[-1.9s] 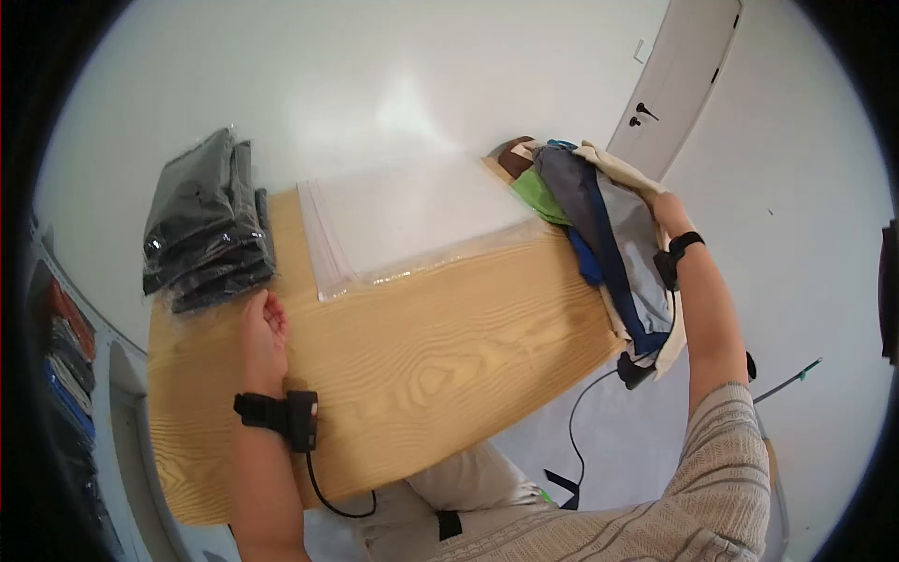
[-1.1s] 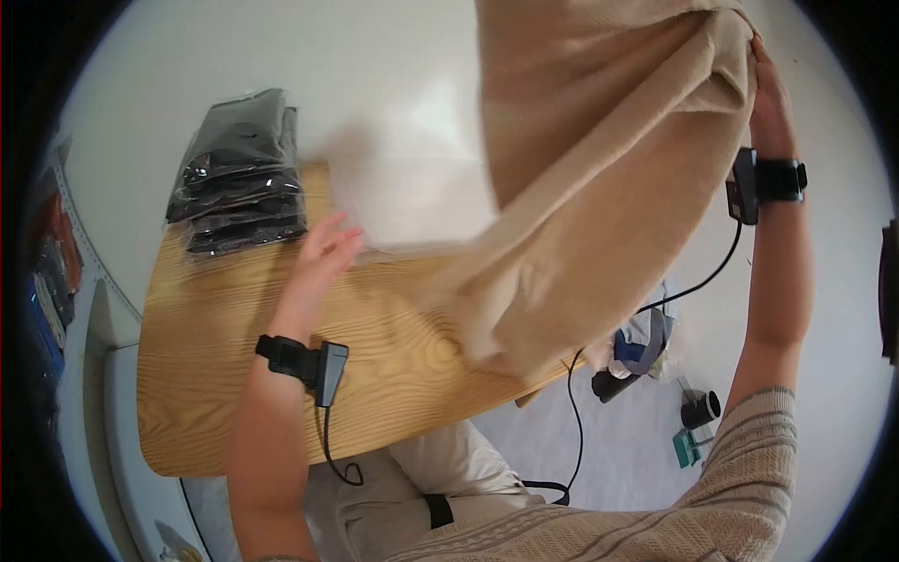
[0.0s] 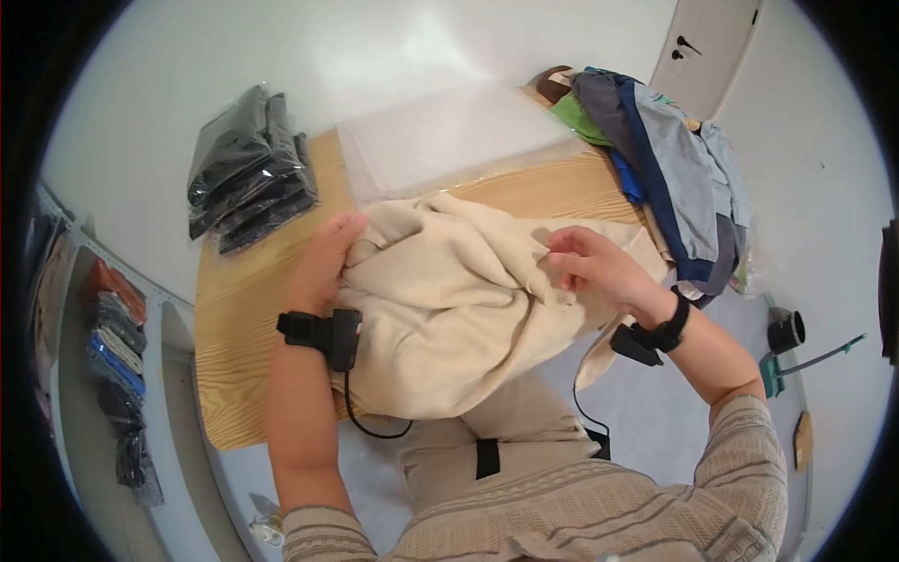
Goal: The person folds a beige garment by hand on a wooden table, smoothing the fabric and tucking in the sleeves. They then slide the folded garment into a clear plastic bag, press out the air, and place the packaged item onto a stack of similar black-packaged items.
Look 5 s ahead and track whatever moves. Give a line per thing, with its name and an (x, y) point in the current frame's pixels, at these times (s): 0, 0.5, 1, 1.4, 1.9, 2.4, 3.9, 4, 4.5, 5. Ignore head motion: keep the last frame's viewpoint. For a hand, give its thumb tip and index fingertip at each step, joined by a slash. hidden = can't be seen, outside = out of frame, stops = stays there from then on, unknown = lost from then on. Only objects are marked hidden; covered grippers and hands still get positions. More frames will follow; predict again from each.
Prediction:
beige sweater: (464, 298) (494, 259) (500, 253) (474, 276) (478, 243) (486, 257) (491, 314) (463, 293) (461, 293) (469, 289)
left hand: (364, 219)/(377, 221) (370, 261)/(362, 216) (356, 257)/(354, 259) (333, 236)/(325, 218) (260, 208)/(262, 164) (336, 373)/(331, 322) (132, 282)/(132, 258) (188, 243)/(190, 228) (288, 303)/(284, 265) (332, 412)/(321, 372)
right hand: (548, 259)/(545, 242) (609, 91)/(601, 87) (630, 68)/(621, 62) (636, 163)/(633, 165) (653, 81)/(640, 79) (666, 224)/(660, 228) (764, 144)/(730, 127) (697, 119)/(664, 119) (603, 196)/(593, 194) (590, 355)/(583, 345)

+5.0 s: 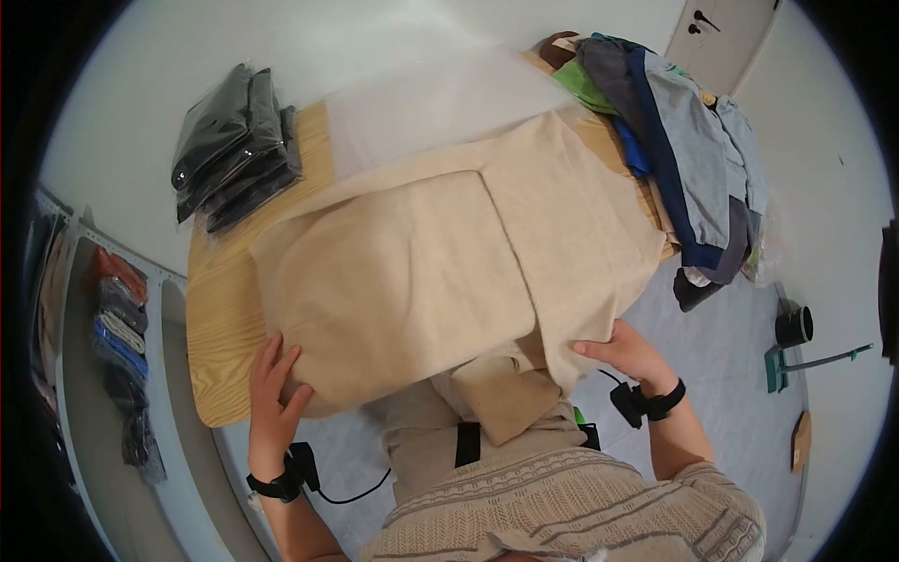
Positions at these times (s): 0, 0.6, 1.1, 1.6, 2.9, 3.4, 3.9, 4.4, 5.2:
beige sweater: (452, 264) (438, 282) (453, 273) (435, 279) (443, 298) (450, 291) (442, 275) (450, 273) (449, 281)
left hand: (306, 392)/(295, 352) (292, 380)/(288, 350) (285, 269)/(286, 249) (265, 250)/(255, 216) (257, 310)/(260, 304) (288, 316)/(287, 297) (258, 274)/(255, 239) (482, 425)/(494, 407) (244, 381)/(246, 377)
right hand: (577, 343)/(572, 331) (769, 241)/(733, 186) (626, 319)/(595, 291) (589, 156)/(598, 167) (622, 194)/(600, 181) (603, 170)/(602, 171) (570, 156)/(568, 147) (575, 142)/(564, 128) (589, 155)/(555, 159)

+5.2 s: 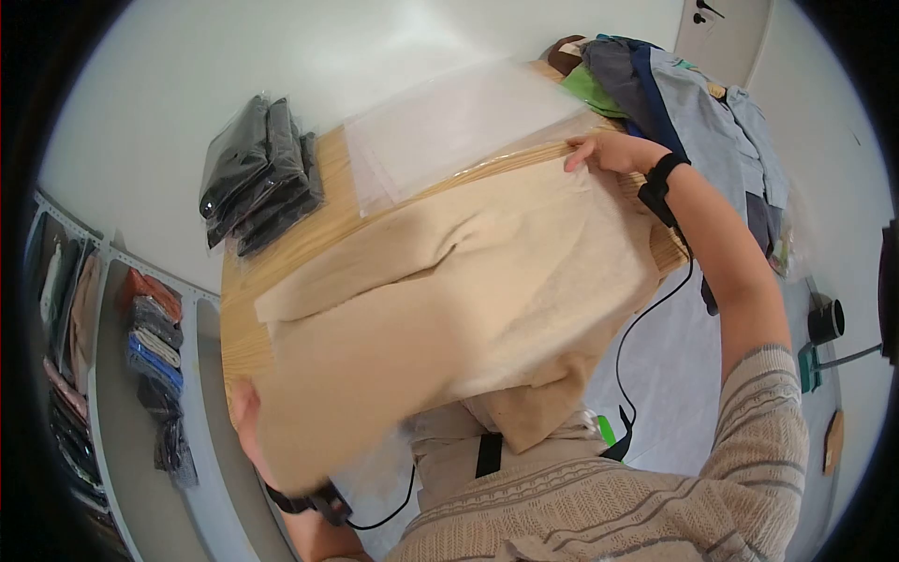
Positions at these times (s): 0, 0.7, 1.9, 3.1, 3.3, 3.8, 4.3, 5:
beige sweater: (464, 298) (432, 305) (431, 301) (459, 284) (447, 290) (426, 290) (425, 285) (398, 306)
left hand: (272, 393)/(274, 389) (295, 418)/(293, 386) (291, 297)/(286, 279) (342, 432)/(314, 386) (332, 418)/(318, 385) (310, 421)/(302, 394) (419, 336)/(401, 279) (357, 432)/(343, 387)
right hand: (601, 163)/(568, 169) (610, 169)/(572, 171) (571, 172)/(572, 160) (652, 304)/(662, 258) (627, 298)/(624, 256) (625, 288)/(617, 270) (510, 302)/(466, 277) (449, 319)/(416, 293)

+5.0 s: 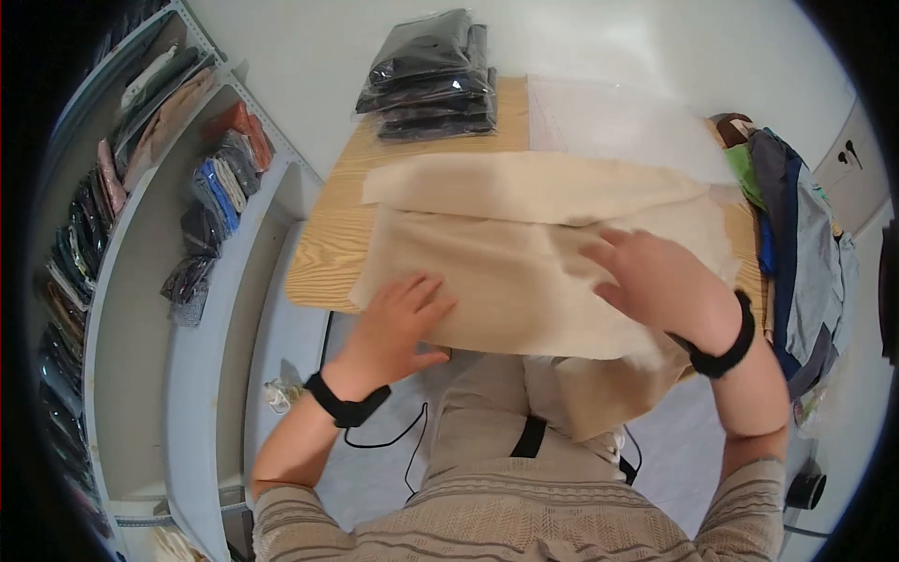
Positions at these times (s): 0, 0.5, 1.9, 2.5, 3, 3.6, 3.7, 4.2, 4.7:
beige sweater: (548, 256) (516, 276) (578, 237) (568, 238) (594, 235) (590, 229) (592, 228) (588, 226) (581, 223)
left hand: (440, 353)/(457, 302) (411, 367)/(439, 334) (350, 216)/(362, 219) (554, 356)/(545, 354) (576, 393)/(584, 371) (526, 227)/(525, 200) (517, 249)/(526, 221) (462, 219)/(466, 190) (407, 127)/(418, 130)
right hand: (608, 288)/(589, 252) (450, 231)/(438, 203) (728, 271)/(721, 270) (710, 259)/(704, 265) (721, 267)/(716, 263) (717, 255)/(717, 263) (718, 269)/(720, 270) (712, 257)/(717, 265) (714, 281)/(718, 275)

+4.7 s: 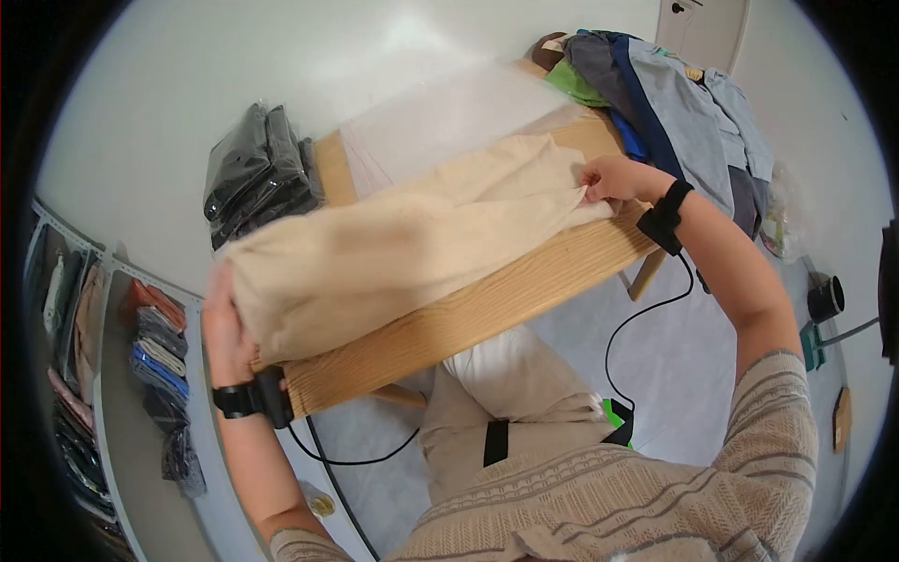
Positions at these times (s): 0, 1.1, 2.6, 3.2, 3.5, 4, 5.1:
beige sweater: (421, 239) (415, 251) (436, 253) (430, 253) (386, 276) (385, 283) (404, 283)
left hand: (232, 260)/(245, 254) (292, 335)/(282, 302) (435, 219)/(430, 224) (354, 283)/(343, 247) (345, 359)/(324, 315) (272, 357)/(252, 342) (252, 332)/(282, 339)
right hand: (583, 206)/(587, 197) (611, 194)/(606, 189) (502, 272)/(511, 223) (504, 273)/(509, 222) (421, 315)/(403, 262) (439, 339)/(423, 283) unknown

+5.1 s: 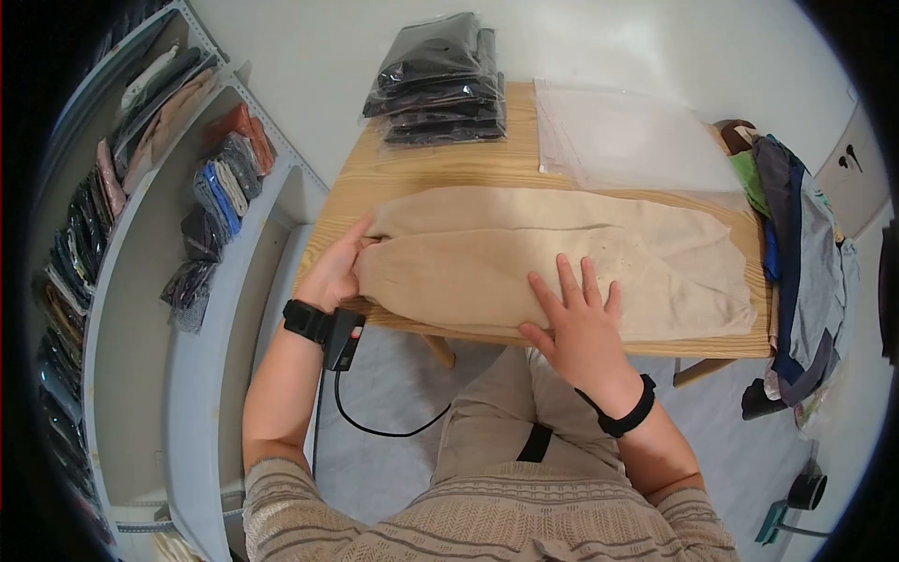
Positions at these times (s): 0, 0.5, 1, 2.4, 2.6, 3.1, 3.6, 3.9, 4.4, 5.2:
left hand: (373, 215)/(400, 240) (371, 242)/(370, 254) (381, 239)/(368, 243) (387, 252)/(390, 254) (385, 244)/(387, 253) (378, 244)/(388, 245) (363, 210)/(364, 196) (396, 213)/(391, 191) (400, 216)/(399, 226) (403, 182)/(417, 198)

